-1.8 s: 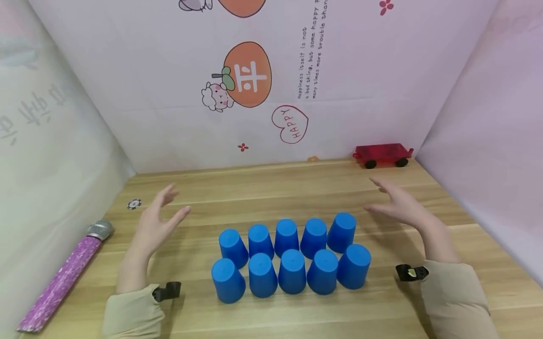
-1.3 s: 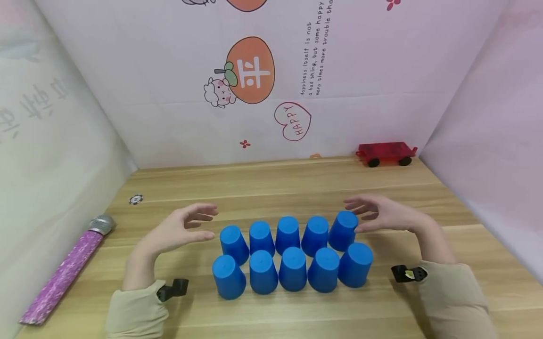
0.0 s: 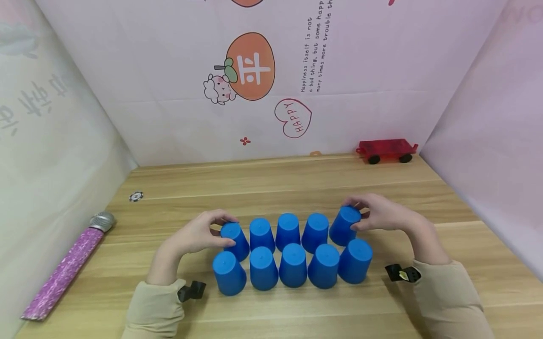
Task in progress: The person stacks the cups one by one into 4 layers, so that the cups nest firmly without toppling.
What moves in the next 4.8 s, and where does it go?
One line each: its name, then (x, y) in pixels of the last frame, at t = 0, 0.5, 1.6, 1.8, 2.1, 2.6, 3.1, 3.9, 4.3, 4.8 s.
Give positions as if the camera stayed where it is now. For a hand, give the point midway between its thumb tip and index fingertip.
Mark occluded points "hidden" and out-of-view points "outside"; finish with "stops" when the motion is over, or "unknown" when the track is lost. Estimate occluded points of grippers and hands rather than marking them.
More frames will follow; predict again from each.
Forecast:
blue plastic cup: (344, 226) (348, 217) (312, 200) (306, 202) (301, 202) stops
blue plastic cup: (235, 241) (234, 241) (235, 242) (235, 242) (234, 242) (234, 241) (235, 242) (227, 236) (229, 228) (236, 216)
left hand: (242, 232) (241, 233) (241, 233) (241, 233) (241, 234) (241, 233) (241, 234) (232, 227) (236, 218) (243, 205)
right hand: (352, 219) (356, 209) (315, 192) (309, 195) (304, 196) (301, 197) (312, 191) (333, 203) (333, 208) (331, 219)

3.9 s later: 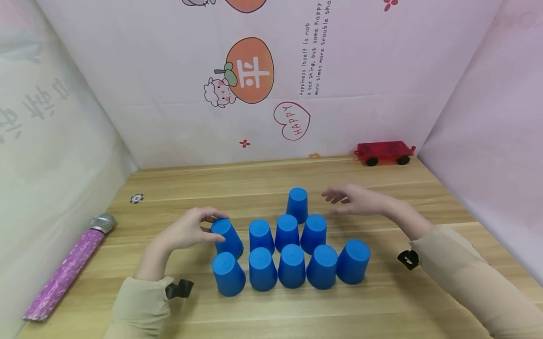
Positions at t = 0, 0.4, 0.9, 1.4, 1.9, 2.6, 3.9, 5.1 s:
blue plastic cup: (227, 237) (229, 229) (236, 217) (241, 211) (262, 206) (270, 206) stops
blue plastic cup: (314, 233) (314, 233) (314, 233) (314, 233) (313, 233) (314, 234) (339, 220) (322, 206)
left hand: (231, 228) (236, 219) (242, 207) (250, 201) (271, 199) (279, 196) (257, 196) (263, 227)
right hand: (331, 204) (331, 209) (329, 220) (324, 226) (320, 226) (317, 225) (344, 212) (325, 198)

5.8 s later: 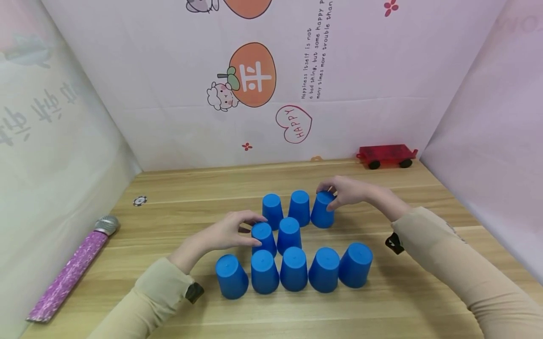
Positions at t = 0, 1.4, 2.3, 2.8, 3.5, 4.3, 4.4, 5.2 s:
blue plastic cup: (263, 237) (244, 224) (247, 216) stops
left hand: (270, 232) (250, 214) (252, 206) (255, 205) (255, 205) (255, 205) (254, 204) (224, 212)
right hand: (327, 200) (352, 201) (371, 230) (377, 249) (365, 255) (360, 255) (361, 255) (368, 246)

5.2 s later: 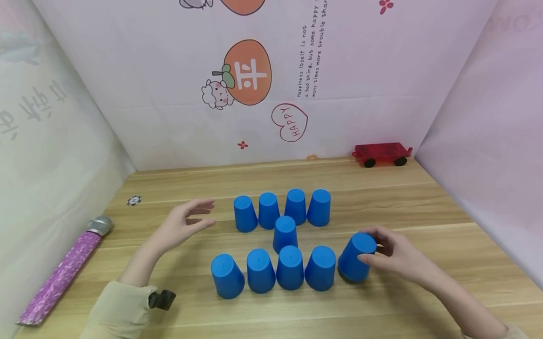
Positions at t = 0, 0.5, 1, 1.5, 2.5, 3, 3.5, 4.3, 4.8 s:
blue plastic cup: (357, 256) (368, 236) (369, 213) (350, 191) (311, 182) stops
blue plastic cup: (227, 276) (227, 276) (227, 276) (227, 276) (227, 276) (228, 277) (227, 276) (218, 254) (216, 225)
left hand: (219, 211) (200, 223) (200, 233) (206, 242) (231, 259) (235, 264) (233, 264) (223, 240) (220, 213)
right hand: (364, 244) (375, 221) (377, 199) (357, 176) (316, 169) (316, 170) (317, 170) (340, 182) (349, 223)

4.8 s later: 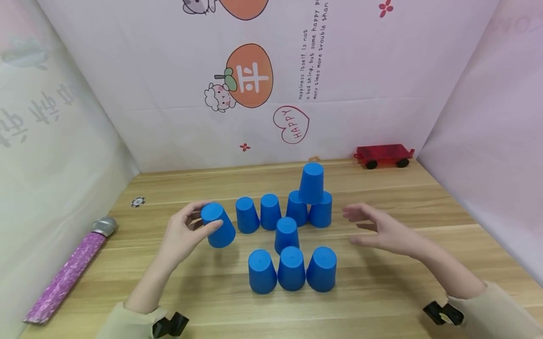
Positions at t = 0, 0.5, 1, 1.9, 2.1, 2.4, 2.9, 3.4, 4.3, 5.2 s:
blue plastic cup: (218, 225) (227, 208) (241, 194) (254, 188) stops
blue plastic cup: (322, 268) (322, 268) (322, 268) (322, 269) (321, 269) (322, 269) (325, 269) (340, 262) (362, 204) (303, 162)
left hand: (222, 213) (231, 196) (247, 182) (261, 176) (261, 175) (261, 176) (258, 176) (240, 185) (230, 233) (263, 257)
right hand: (350, 224) (340, 255) (329, 262) (325, 261) (323, 261) (322, 261) (329, 260) (348, 250) (373, 196) (307, 150)

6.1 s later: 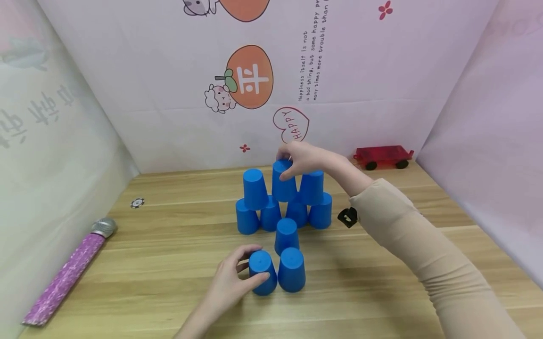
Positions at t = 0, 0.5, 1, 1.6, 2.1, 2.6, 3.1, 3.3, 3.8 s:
blue plastic cup: (263, 272) (263, 272) (262, 272) (262, 272) (253, 262) (236, 224) (235, 191) (239, 183) (248, 165)
left hand: (271, 259) (270, 259) (270, 260) (270, 260) (259, 247) (242, 212) (238, 177) (243, 167) (253, 148)
right hand: (283, 170) (284, 175) (284, 175) (283, 171) (300, 155) (334, 171) (334, 211) (329, 224) (311, 249)

